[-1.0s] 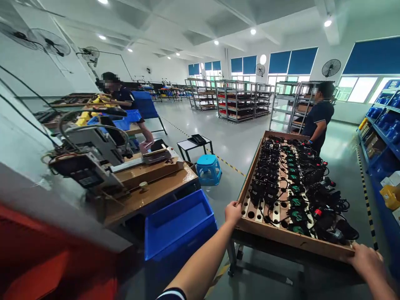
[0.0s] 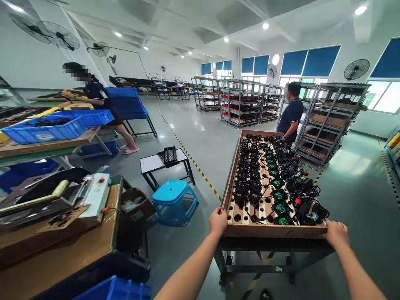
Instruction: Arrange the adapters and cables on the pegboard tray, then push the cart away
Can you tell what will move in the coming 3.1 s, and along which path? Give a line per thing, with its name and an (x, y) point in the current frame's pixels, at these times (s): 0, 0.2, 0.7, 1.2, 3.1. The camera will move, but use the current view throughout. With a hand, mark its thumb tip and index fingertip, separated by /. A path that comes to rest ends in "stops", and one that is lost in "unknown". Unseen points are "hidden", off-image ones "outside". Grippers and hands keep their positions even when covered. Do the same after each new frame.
wooden pegboard tray of adapters and cables: (270, 182) (265, 166) (254, 146) (246, 131) (203, 109)
green metal wheeled cart: (267, 247) (267, 214) (261, 175) (253, 153) (214, 120)
left hand: (224, 210)/(225, 211) (228, 189)/(228, 191) (231, 164)/(232, 165) (228, 147)/(228, 149) (197, 117)/(197, 118)
right hand: (325, 233)/(327, 227) (308, 202)/(310, 198) unknown

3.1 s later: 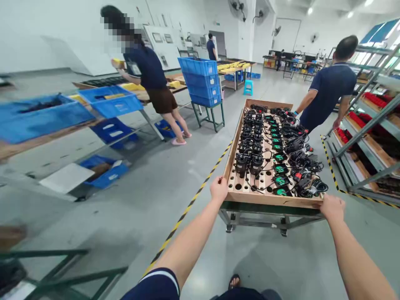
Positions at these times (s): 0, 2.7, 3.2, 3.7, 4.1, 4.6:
wooden pegboard tray of adapters and cables: (273, 150) (276, 80) (277, 76) (278, 75) (281, 72) (283, 72)
green metal wheeled cart: (267, 213) (272, 92) (275, 86) (276, 84) (278, 81) (279, 78)
right hand: (319, 204)/(324, 200) (285, 91)/(287, 90) (287, 87)/(287, 86) (286, 83)/(287, 82) (287, 81)/(288, 80) (287, 79)/(289, 78)

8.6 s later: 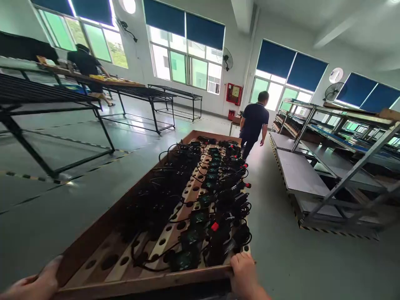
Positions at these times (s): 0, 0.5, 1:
wooden pegboard tray of adapters and cables: (184, 204) (201, 189) (173, 197)
green metal wheeled cart: (181, 292) (219, 258) (137, 277)
right hand: (233, 271)/(233, 269) (234, 248)/(236, 245) (203, 255)/(203, 255)

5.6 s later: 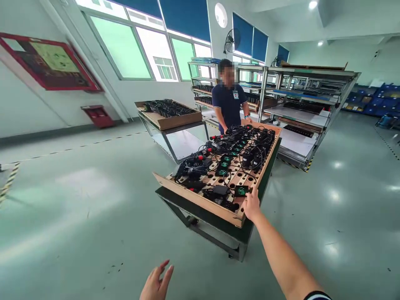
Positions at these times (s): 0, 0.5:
wooden pegboard tray of adapters and cables: (226, 163) (260, 159)
green metal wheeled cart: (209, 218) (267, 212)
left hand: (172, 269)/(169, 264) (235, 205)/(226, 195)
right hand: (245, 201)/(245, 197) (304, 186)/(305, 192)

